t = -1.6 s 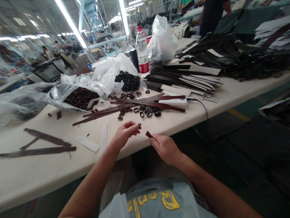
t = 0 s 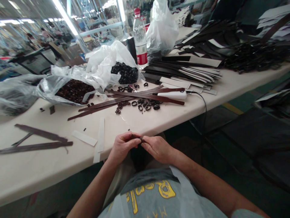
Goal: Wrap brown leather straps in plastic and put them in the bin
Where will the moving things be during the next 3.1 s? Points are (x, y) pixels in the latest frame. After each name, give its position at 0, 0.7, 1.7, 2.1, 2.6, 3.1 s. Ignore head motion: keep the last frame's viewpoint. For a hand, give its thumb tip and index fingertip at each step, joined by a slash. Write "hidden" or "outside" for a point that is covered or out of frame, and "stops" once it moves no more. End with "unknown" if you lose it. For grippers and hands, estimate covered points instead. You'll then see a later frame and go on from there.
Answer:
brown leather strap: (141, 140) (135, 140) (129, 138) (129, 138) (126, 138) (129, 136)
left hand: (141, 140)/(141, 137) (142, 145)/(142, 140) (134, 139)/(135, 137) (144, 146)/(143, 142) (144, 147)/(143, 142) (135, 137)/(136, 133)
right hand: (141, 144)/(139, 144) (140, 147)/(138, 148) (141, 148)/(143, 146) (140, 147)/(136, 145) (140, 148)/(137, 147) (144, 147)/(147, 148)

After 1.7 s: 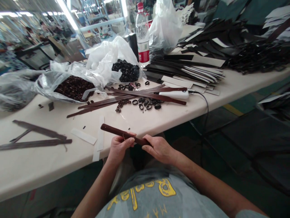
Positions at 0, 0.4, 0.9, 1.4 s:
left hand: (135, 138)/(135, 136) (144, 146)/(143, 142) (144, 146)/(143, 142) (135, 137)/(136, 133)
right hand: (141, 147)/(143, 145) (140, 147)/(136, 144) (140, 147)/(137, 146) (144, 146)/(147, 148)

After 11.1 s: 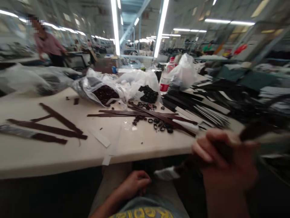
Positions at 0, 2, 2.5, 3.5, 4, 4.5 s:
brown leather strap: (199, 159) (173, 141) (88, 144) hidden hidden hidden
brown leather strap in plastic sleeve: (32, 135) (32, 135) (32, 135) (32, 135) (36, 135) (41, 135)
right hand: (257, 136)/(235, 138) (211, 98)/(198, 105) (114, 164)/(112, 171) unknown

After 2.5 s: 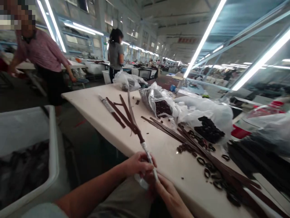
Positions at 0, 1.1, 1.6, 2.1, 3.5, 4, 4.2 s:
brown leather strap: (142, 142) (2, 140) hidden hidden hidden hidden hidden
brown leather strap in plastic sleeve: (112, 111) (112, 111) (115, 114) (119, 116) (202, 175) (168, 179) (164, 184)
left hand: (156, 168)/(156, 166) (25, 120)/(25, 123) unknown

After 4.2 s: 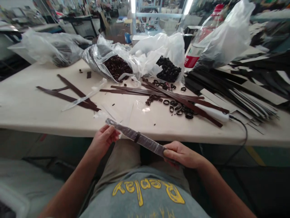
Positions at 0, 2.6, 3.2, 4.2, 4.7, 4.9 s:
brown leather strap in plastic sleeve: (140, 139) (134, 141) (147, 138) (143, 136) (141, 137) (142, 141)
right hand: (162, 152)/(167, 162) (159, 166)/(161, 162) (153, 151)/(155, 160) (153, 152)/(153, 160) (151, 150)/(150, 157) (155, 154)/(156, 162)

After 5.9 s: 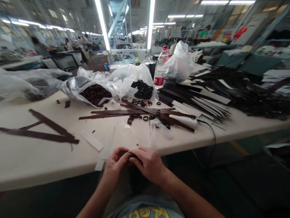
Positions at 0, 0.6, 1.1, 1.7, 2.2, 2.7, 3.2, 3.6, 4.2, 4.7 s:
brown leather strap in plastic sleeve: (134, 156) (162, 129) (179, 130) (153, 145) (136, 161) (137, 162) (138, 161) (144, 155) (155, 142) (142, 143)
long translucent plastic strip: (159, 126) (159, 126) (170, 164) (203, 180) (236, 198) hidden hidden hidden hidden hidden
small dark leather loop: hidden hidden hidden hidden hidden hidden hidden hidden (133, 121) (138, 139)
left hand: (129, 153)/(127, 150) (159, 161)/(160, 147) (159, 165)/(164, 170) (134, 174)/(137, 165) (125, 154)/(123, 149) (127, 157)/(125, 150) (136, 162)/(138, 154) (140, 154)/(142, 154) (133, 124)/(133, 123) (137, 139)/(136, 138)
right hand: (134, 153)/(132, 151) (160, 127)/(159, 131) (175, 130)/(169, 135) (149, 146)/(148, 147) (142, 163)/(145, 171) (138, 167)/(136, 164) (139, 163)/(139, 167) (146, 154)/(145, 159) (155, 143)/(152, 145) (142, 144)/(142, 147)

